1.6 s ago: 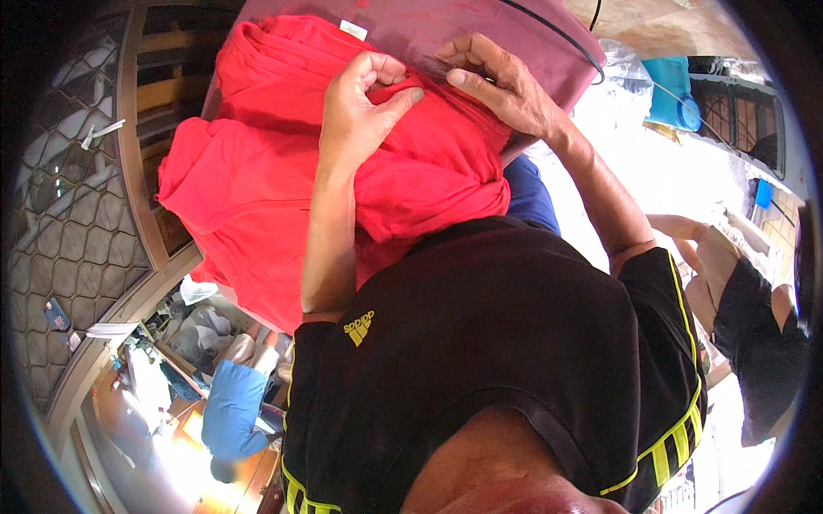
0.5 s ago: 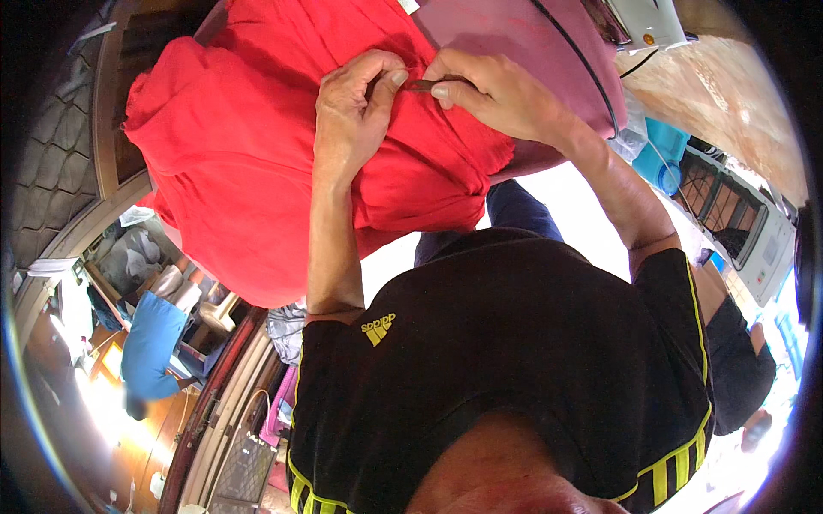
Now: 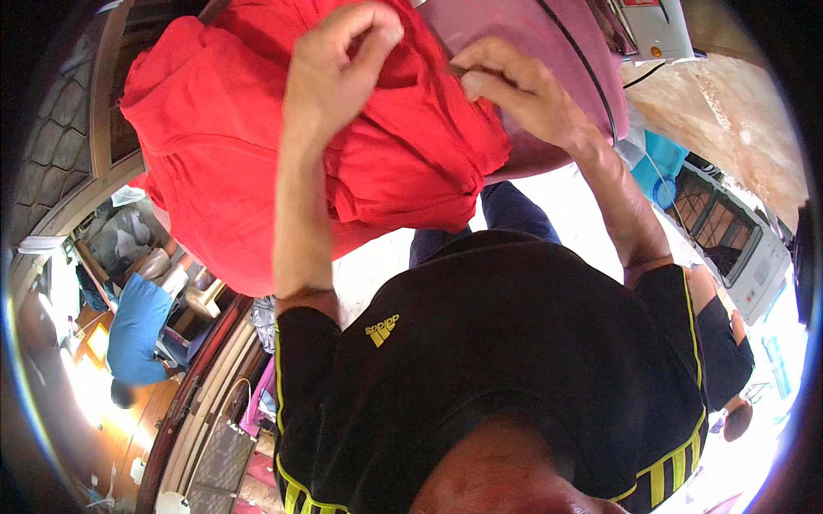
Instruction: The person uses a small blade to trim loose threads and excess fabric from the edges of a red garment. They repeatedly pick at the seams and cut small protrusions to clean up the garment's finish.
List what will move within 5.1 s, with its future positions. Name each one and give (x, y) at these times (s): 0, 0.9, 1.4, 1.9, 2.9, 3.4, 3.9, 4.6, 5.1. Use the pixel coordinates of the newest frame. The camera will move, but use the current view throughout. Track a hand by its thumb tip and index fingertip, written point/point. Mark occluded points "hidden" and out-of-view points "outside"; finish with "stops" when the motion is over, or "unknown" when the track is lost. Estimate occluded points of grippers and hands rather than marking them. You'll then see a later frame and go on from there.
small dark thread snips: (458, 69) (479, 26) (568, 14) (448, 65) (461, 75) (434, 103) (456, 81) (480, 78) (452, 95)
pile of red shirts: (302, 135) (305, 144) (304, 151) (299, 160) (308, 161) (305, 165) (304, 157) (304, 158) (304, 164)
left hand: (403, 29)/(399, 15) (394, 100)/(385, 84) (386, 92)/(385, 81) (386, 108)/(378, 106) (405, 100)/(403, 97) (406, 104)/(404, 100) (459, 218)/(446, 183) (404, 89)/(400, 80) (399, 85)/(401, 84)
right hand: (469, 76)/(455, 66) (427, 50)/(428, 33) (514, 33)/(511, 24) (446, 71)/(435, 65) (461, 93)/(450, 75) (447, 106)/(438, 92) (443, 101)/(422, 75) (440, 75)/(440, 58) (434, 112)/(430, 69)

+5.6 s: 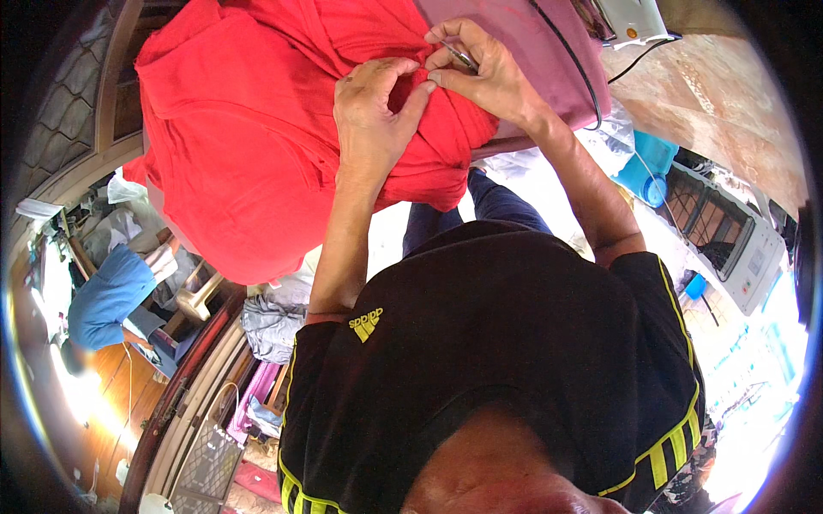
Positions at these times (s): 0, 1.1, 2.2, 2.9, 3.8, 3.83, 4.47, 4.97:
small dark thread snips: (459, 54) (454, 42) (435, 100) (435, 21) (542, 142) (558, 140) (538, 155) (531, 156)
pile of red shirts: (306, 128) (306, 124) (298, 126) (302, 123) (306, 138) (305, 138) (289, 148) (284, 146)
left hand: (425, 83)/(413, 67) (398, 106)/(395, 110) (403, 114)/(400, 100) (404, 84)/(391, 73) (383, 69)/(374, 59) (383, 67)/(374, 57) (340, 124)/(343, 111) (343, 142)/(331, 137)
right hand: (432, 75)/(426, 38) (453, 53)/(448, 34) (438, 95)/(418, 82) (418, 31)/(410, 21) (518, 144)/(515, 131) (536, 140)/(533, 128) (508, 141)/(513, 136) (499, 142)/(507, 135)

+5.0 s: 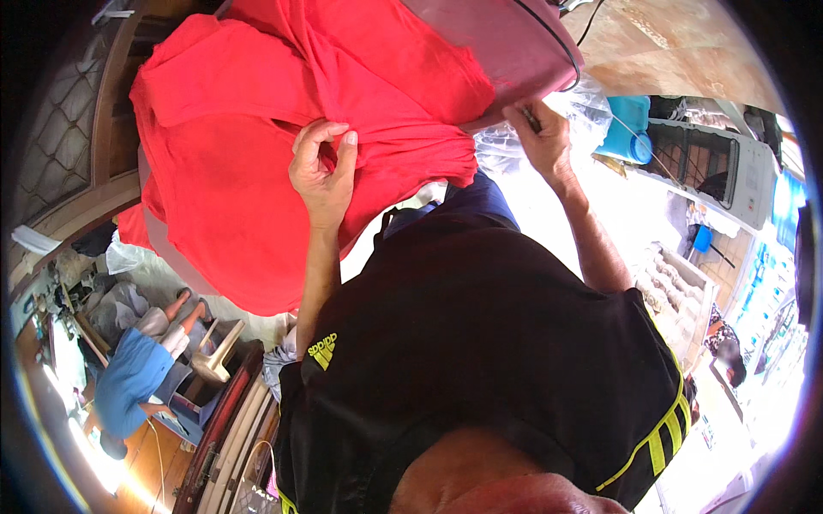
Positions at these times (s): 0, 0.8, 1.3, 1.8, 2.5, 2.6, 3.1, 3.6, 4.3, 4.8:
small dark thread snips: (530, 120) (518, 83) (581, 94) (467, 139) (320, 24) (277, 54) (329, 12) outside outside outside
pile of red shirts: (293, 144) (306, 123) (305, 129) (295, 149) (283, 120) (279, 118) (284, 99) (298, 93) (301, 85) (293, 89)
left hand: (352, 134)/(341, 128) (348, 135)/(339, 127) (341, 130)/(334, 122) (341, 134)/(335, 127) (277, 87)/(224, 108) (259, 91)/(216, 110) (262, 51)/(186, 99) (268, 55)/(182, 102) outside outside
right hand: (498, 113)/(503, 106) (509, 76)/(510, 59) (557, 91)/(572, 73) (443, 131)/(443, 113) (293, 37)/(289, 18) (265, 61)/(248, 34) (227, 25)/(219, 38) outside outside outside

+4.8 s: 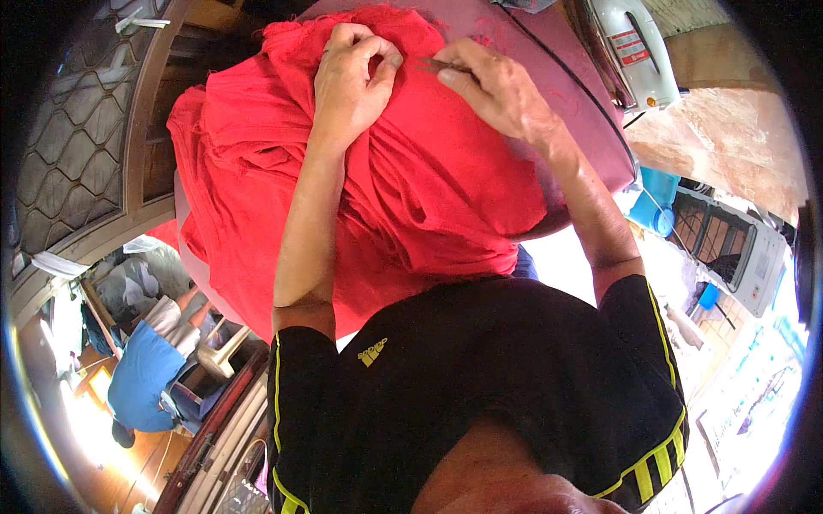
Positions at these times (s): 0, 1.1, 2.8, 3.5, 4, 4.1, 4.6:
small dark thread snips: (446, 66) (433, 49) (477, 72) (421, 70) (446, 53) (447, 53) (398, 81)
pile of red shirts: (350, 170) (353, 169) (352, 196) (359, 222) (359, 222) (359, 222) (358, 207)
left hand: (396, 60)/(392, 52) (391, 57)/(398, 42) (251, 60)/(236, 29) (319, 222)/(302, 210) (387, 304)/(387, 310) (385, 317)/(384, 325) (346, 175)/(317, 166)
right hand: (444, 68)/(445, 54) (438, 57)/(434, 50) (447, 80)/(436, 77) (379, 44)/(394, 53) (434, 62)/(414, 60) (435, 62)/(414, 63) (348, 60)/(353, 22)

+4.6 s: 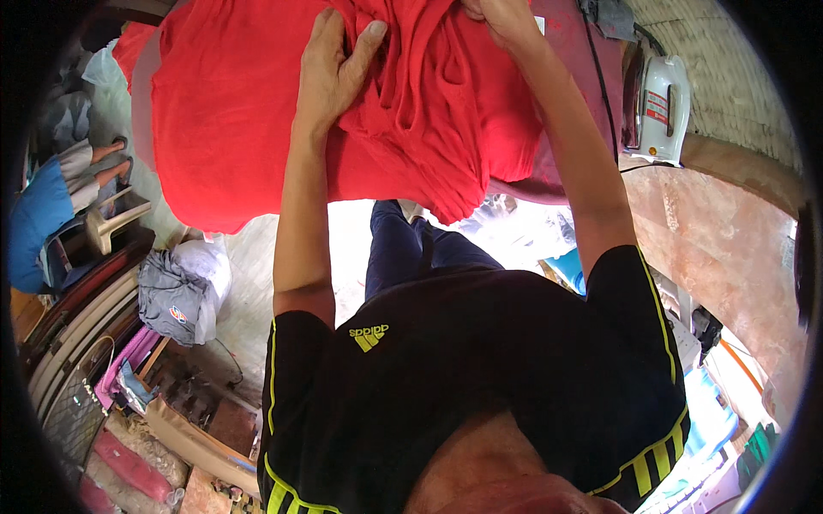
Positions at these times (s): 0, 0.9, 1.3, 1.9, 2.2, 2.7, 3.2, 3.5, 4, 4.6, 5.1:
small dark thread snips: (471, 4) (430, 106) (473, 135) (445, 114) (446, 141) (448, 105) (441, 109) (434, 114) (449, 75) (461, 89) (444, 19)
pile of red shirts: (341, 93) (334, 92) (336, 96) (336, 98) (334, 94) (335, 95) (334, 100) (333, 102) (333, 87) (396, 31) (393, 43)
left hand: (375, 34)/(348, 19) (402, 146)/(403, 115) (416, 135)/(400, 140) (416, 135)/(405, 138) (424, 137)/(423, 118) (431, 132)/(423, 116) (433, 132)/(425, 119) (434, 132)/(424, 119) (419, 136)/(413, 121) (369, 19)/outside outside
right hand: outside (440, 119)/(420, 103) (467, 145)/(457, 121) (449, 129)/(443, 112) (441, 144)/(433, 117) (450, 112)/(445, 105) (451, 109)/(461, 108) (446, 111)/(456, 112) (459, 84)/(459, 83) (450, 94)/(465, 80) (449, 28)/(451, 23)

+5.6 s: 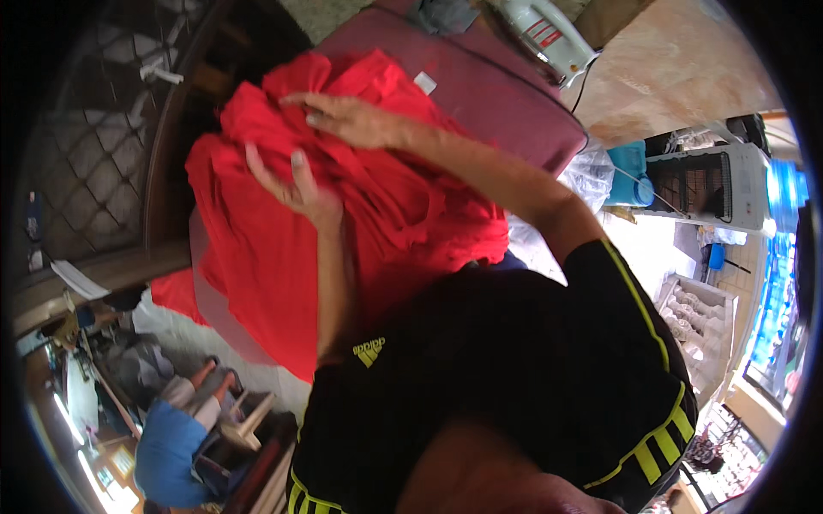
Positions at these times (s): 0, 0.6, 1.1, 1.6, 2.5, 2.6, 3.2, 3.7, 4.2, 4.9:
small dark thread snips: (315, 113) (456, 225) (528, 150) (501, 231) hidden hidden hidden (526, 217) (505, 226) (517, 240)
pile of red shirts: (341, 199) (356, 203) (376, 235) (375, 242) (432, 182) (428, 183) (401, 202) (394, 236) (382, 232) (368, 244)
left hand: (299, 152)/(255, 142) (341, 58)/(317, 41) (449, 165)/(399, 139) (446, 143)/(396, 128) (451, 168)/(438, 133) (454, 169)/(438, 133) (450, 163)/(444, 133) (462, 179)/(466, 168) (478, 225)/(475, 208) (473, 246)/(453, 218)
right hand: (307, 117)/(285, 98) (438, 225)/(430, 213) (507, 156)/(501, 155) (484, 238)/(486, 218) (466, 245)/(490, 192) (456, 247)/(475, 196) (488, 227)/(499, 203) (515, 212)/(519, 198) (499, 233)/(500, 204) (492, 231)/(487, 225)

